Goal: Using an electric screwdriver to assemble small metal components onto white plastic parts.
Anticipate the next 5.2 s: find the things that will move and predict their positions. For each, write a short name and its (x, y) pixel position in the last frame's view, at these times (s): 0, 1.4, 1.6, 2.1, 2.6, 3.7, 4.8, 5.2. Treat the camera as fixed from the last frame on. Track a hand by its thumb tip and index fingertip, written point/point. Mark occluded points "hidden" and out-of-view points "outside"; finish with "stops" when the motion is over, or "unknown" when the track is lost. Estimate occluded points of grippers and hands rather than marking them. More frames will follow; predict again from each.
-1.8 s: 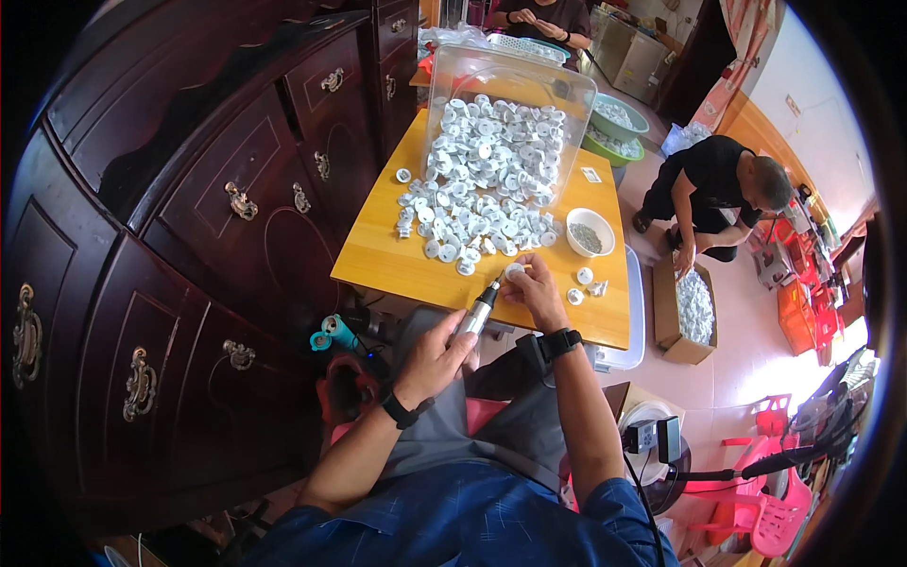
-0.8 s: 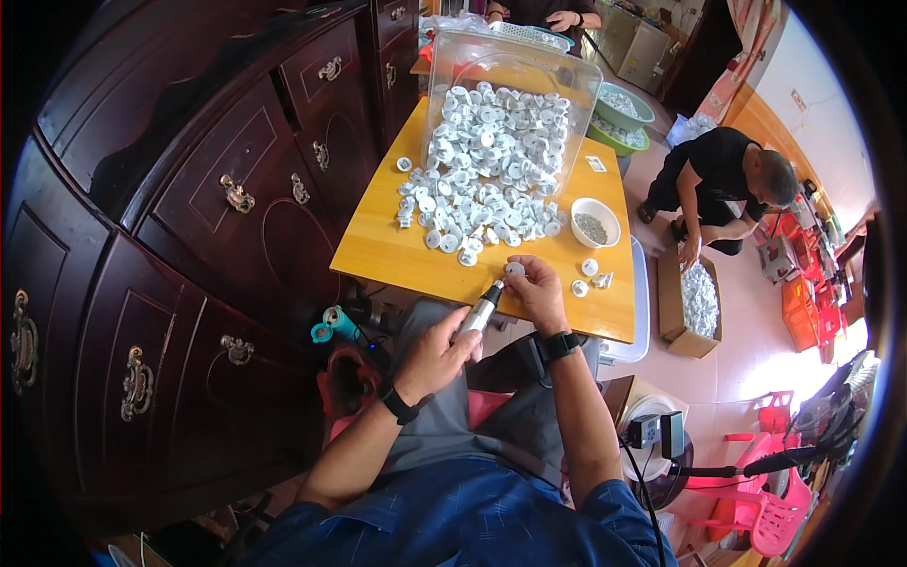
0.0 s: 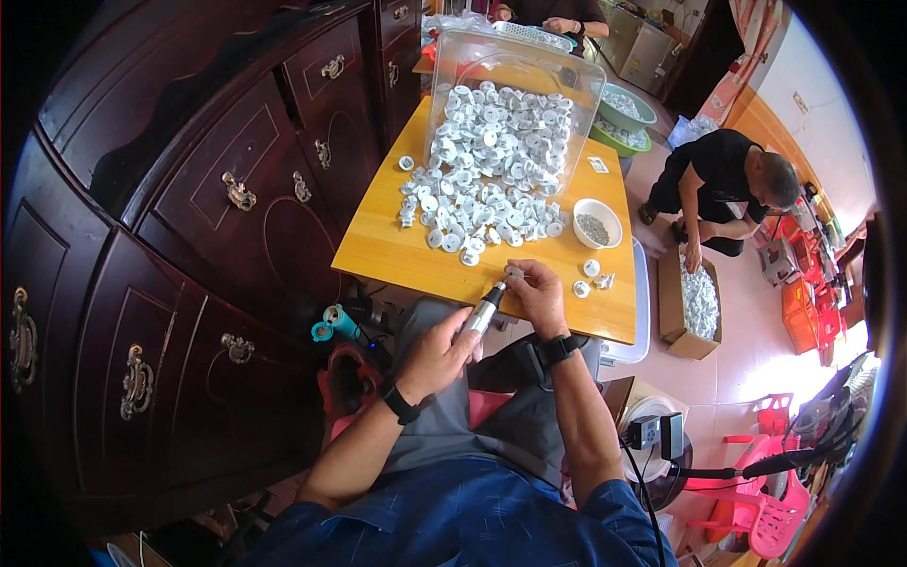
electric screwdriver: (482, 315) (481, 315) (478, 317) (479, 315) (485, 311) (484, 314) (468, 296) (469, 297)
round white plastic part: (514, 272) (568, 265) stops
small metal screw: hidden hidden hidden hidden hidden (513, 270) (490, 246) (491, 248)
left hand: (478, 331)/(483, 319) (477, 331)/(484, 321) (475, 335)/(482, 320) (474, 337)/(475, 315) (479, 332)/(478, 309) (480, 331)/(481, 307) (464, 314)/(464, 293) (465, 315)/(466, 292)
right hand: (510, 277)/(509, 264) (596, 237)/(595, 232) (590, 219)/(593, 220) (586, 227)/(591, 225) (564, 231)/(559, 226) (522, 260)/(521, 256) (492, 245)/(496, 239) (492, 245)/(492, 231)

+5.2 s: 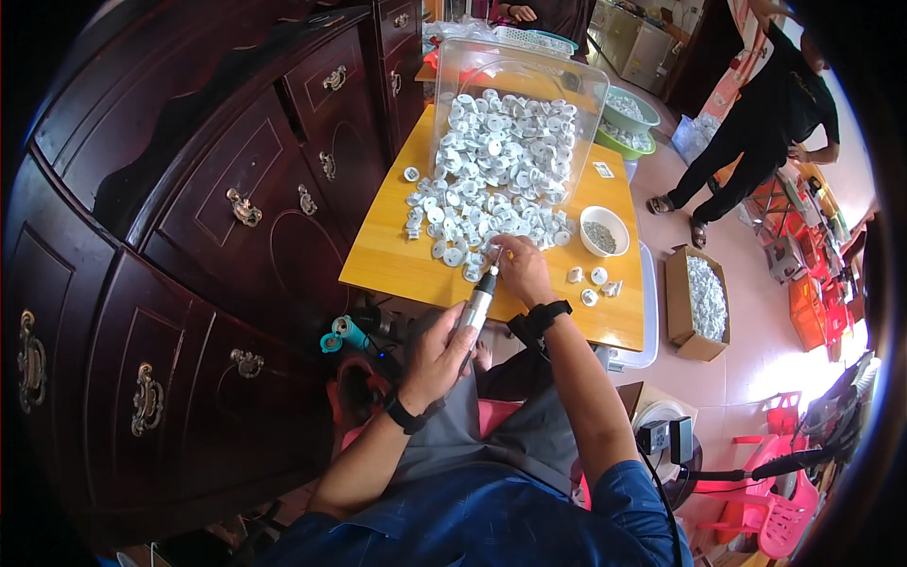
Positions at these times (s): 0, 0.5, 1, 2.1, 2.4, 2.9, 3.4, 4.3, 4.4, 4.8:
electric screwdriver: (476, 309) (475, 312) (483, 321) (486, 324) (486, 324) (486, 321) (446, 288) (446, 288) (446, 289) (452, 292)
round white plastic part: (503, 252) (511, 265) (517, 274) (521, 279) (521, 280) (550, 279) (569, 280) stops
small metal screw: (497, 259) (496, 264) (508, 280) hidden hidden hidden hidden hidden hidden hidden
left hand: (472, 327)/(474, 304) (473, 330)/(474, 308) (482, 338)/(485, 319) (482, 341)/(489, 325) (486, 340)/(491, 321) (484, 336)/(490, 317) (441, 309)/(444, 283) (442, 310)/(445, 284) (442, 310)/(445, 285) (448, 314)/(450, 288)
right hand: (498, 255)/(498, 240) (506, 271)/(505, 257) (514, 278)/(513, 265) (515, 282)/(515, 272) (516, 282)/(515, 272) (541, 278)/(538, 272) (458, 274)/(458, 239) (455, 262)/(446, 244) (464, 264)/(454, 248) (505, 264)/(500, 245)

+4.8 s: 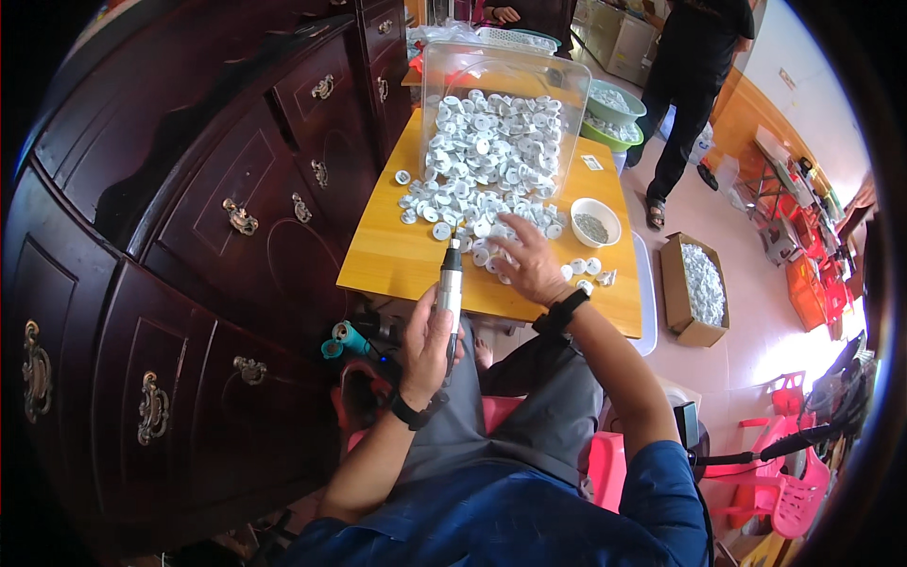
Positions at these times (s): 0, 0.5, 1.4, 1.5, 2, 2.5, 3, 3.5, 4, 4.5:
electric screwdriver: (449, 289) (457, 296) (477, 307) (476, 307) (493, 313) (501, 323) (499, 324) (494, 322) (483, 313) (496, 325)
round white plastic part: hidden hidden hidden hidden hidden (507, 275) (507, 275) (507, 275) (511, 271) (539, 285)
small metal screw: hidden hidden hidden hidden hidden (531, 274) (528, 277) (521, 277) (507, 268) (524, 285)
left hand: (446, 310)/(447, 285) (454, 316)/(455, 292) (476, 327)/(477, 300) (476, 327)/(477, 300) (489, 336)/(488, 306) (496, 344)/(493, 315) (494, 341)/(493, 317) (492, 339)/(486, 312) (483, 331)/(475, 308) (495, 344)/(489, 319)
right hand: (501, 260)/(494, 242) (583, 221)/(585, 220) (591, 222)/(589, 219) (592, 222)/(590, 219) (560, 229)/(557, 231) (539, 258)/(539, 255) (539, 266)/(538, 260) (532, 265)/(528, 256) (505, 275)/(513, 263) (536, 284)/(536, 277)

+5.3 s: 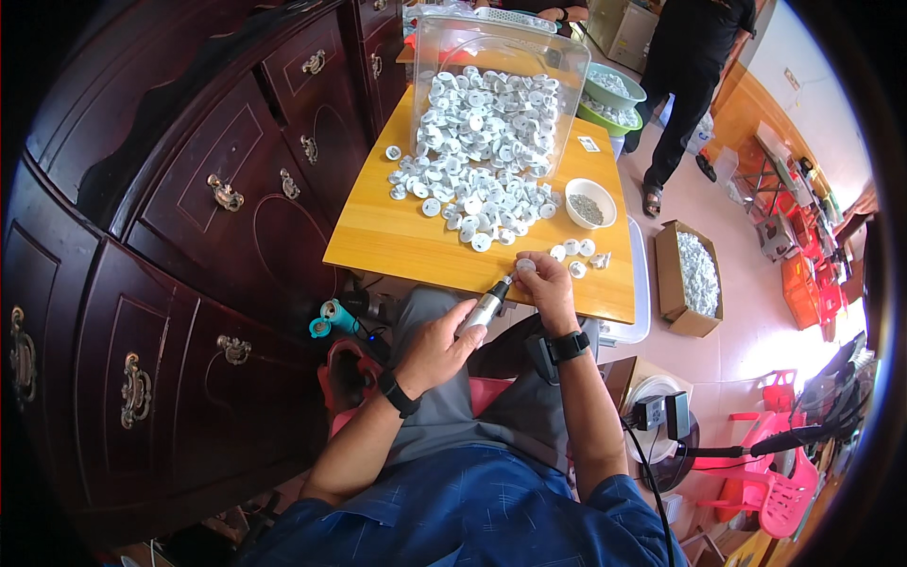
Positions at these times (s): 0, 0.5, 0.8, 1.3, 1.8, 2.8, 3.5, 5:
right hand: (522, 265)/(517, 257) (521, 267)/(517, 257) (521, 267)/(516, 258) (518, 272)/(515, 261) (518, 269)/(515, 264) (589, 200)/(591, 201) (578, 215)/(584, 212) (529, 250)/(529, 246)

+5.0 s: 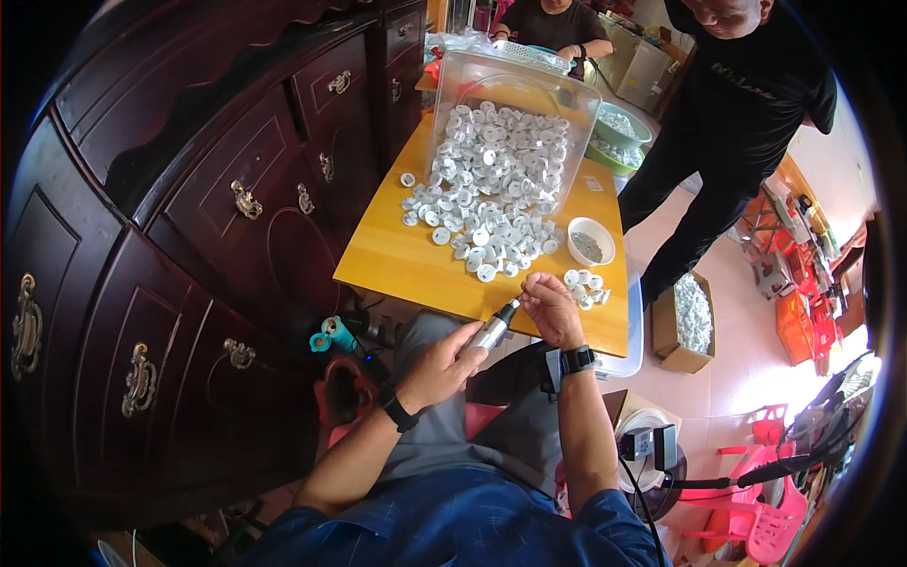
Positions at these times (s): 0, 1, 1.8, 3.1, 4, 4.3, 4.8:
electric screwdriver: (490, 332) (474, 321) (477, 322) (480, 329) stops
round white plastic part: hidden hidden (542, 264) (512, 289) stops
small metal screw: (523, 295) (502, 278) (505, 280) (505, 293) hidden hidden hidden
left hand: (484, 351)/(486, 327) (475, 342)/(466, 312) (476, 343)/(470, 316) (477, 349)/(472, 324) (475, 349)/(474, 327) (474, 346)/(478, 330) (476, 342)/(485, 332)
right hand: (531, 283)/(531, 279) (510, 275)/(516, 264) (531, 274)/(534, 271) (510, 288)/(509, 280) stops

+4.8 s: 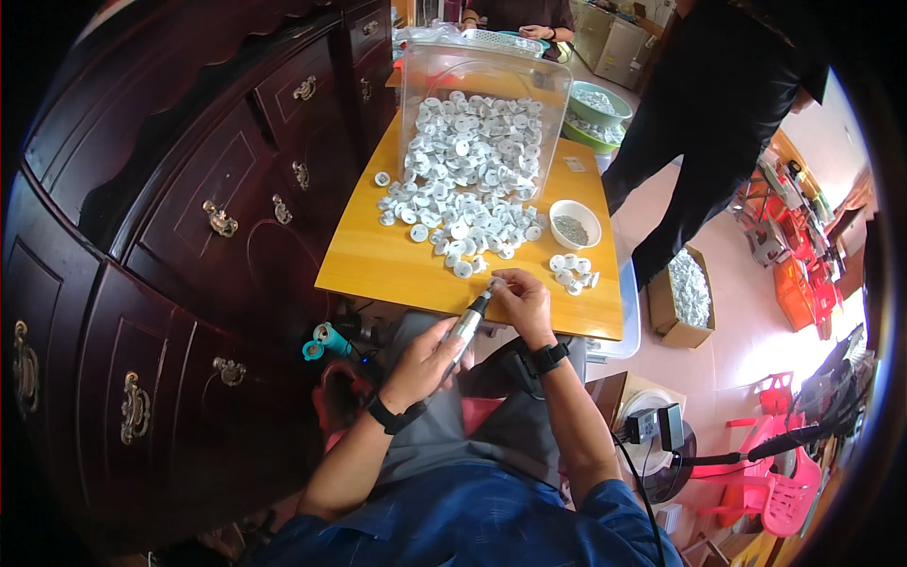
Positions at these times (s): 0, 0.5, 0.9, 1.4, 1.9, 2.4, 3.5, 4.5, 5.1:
electric screwdriver: (466, 325) (465, 328) (463, 330) (465, 328) (467, 328) (471, 325) (449, 309) (460, 321) (459, 323)
round white plastic part: (499, 283) (568, 269) hidden hidden hidden hidden hidden hidden hidden
round white plastic part: hidden hidden hidden hidden (478, 264) (478, 264) (478, 264) (495, 271) (492, 275)
small metal screw: hidden hidden hidden hidden hidden (503, 283) (472, 259) (486, 279) (485, 282)
left hand: (462, 338)/(471, 327) (465, 347)/(466, 327) (464, 348)/(466, 329) (463, 348)/(464, 327) (464, 349)/(466, 325) (467, 348)/(466, 320) (450, 330)/(446, 306) (460, 340)/(456, 316) (460, 341)/(457, 318)
right hand: (497, 284)/(498, 275) (566, 270)/(565, 261) (572, 229)/(572, 225) (567, 234)/(567, 230) (573, 220)/(572, 217) (513, 272)/(511, 272) (492, 259)/(491, 254) (490, 274)/(492, 269) (489, 274)/(489, 271)

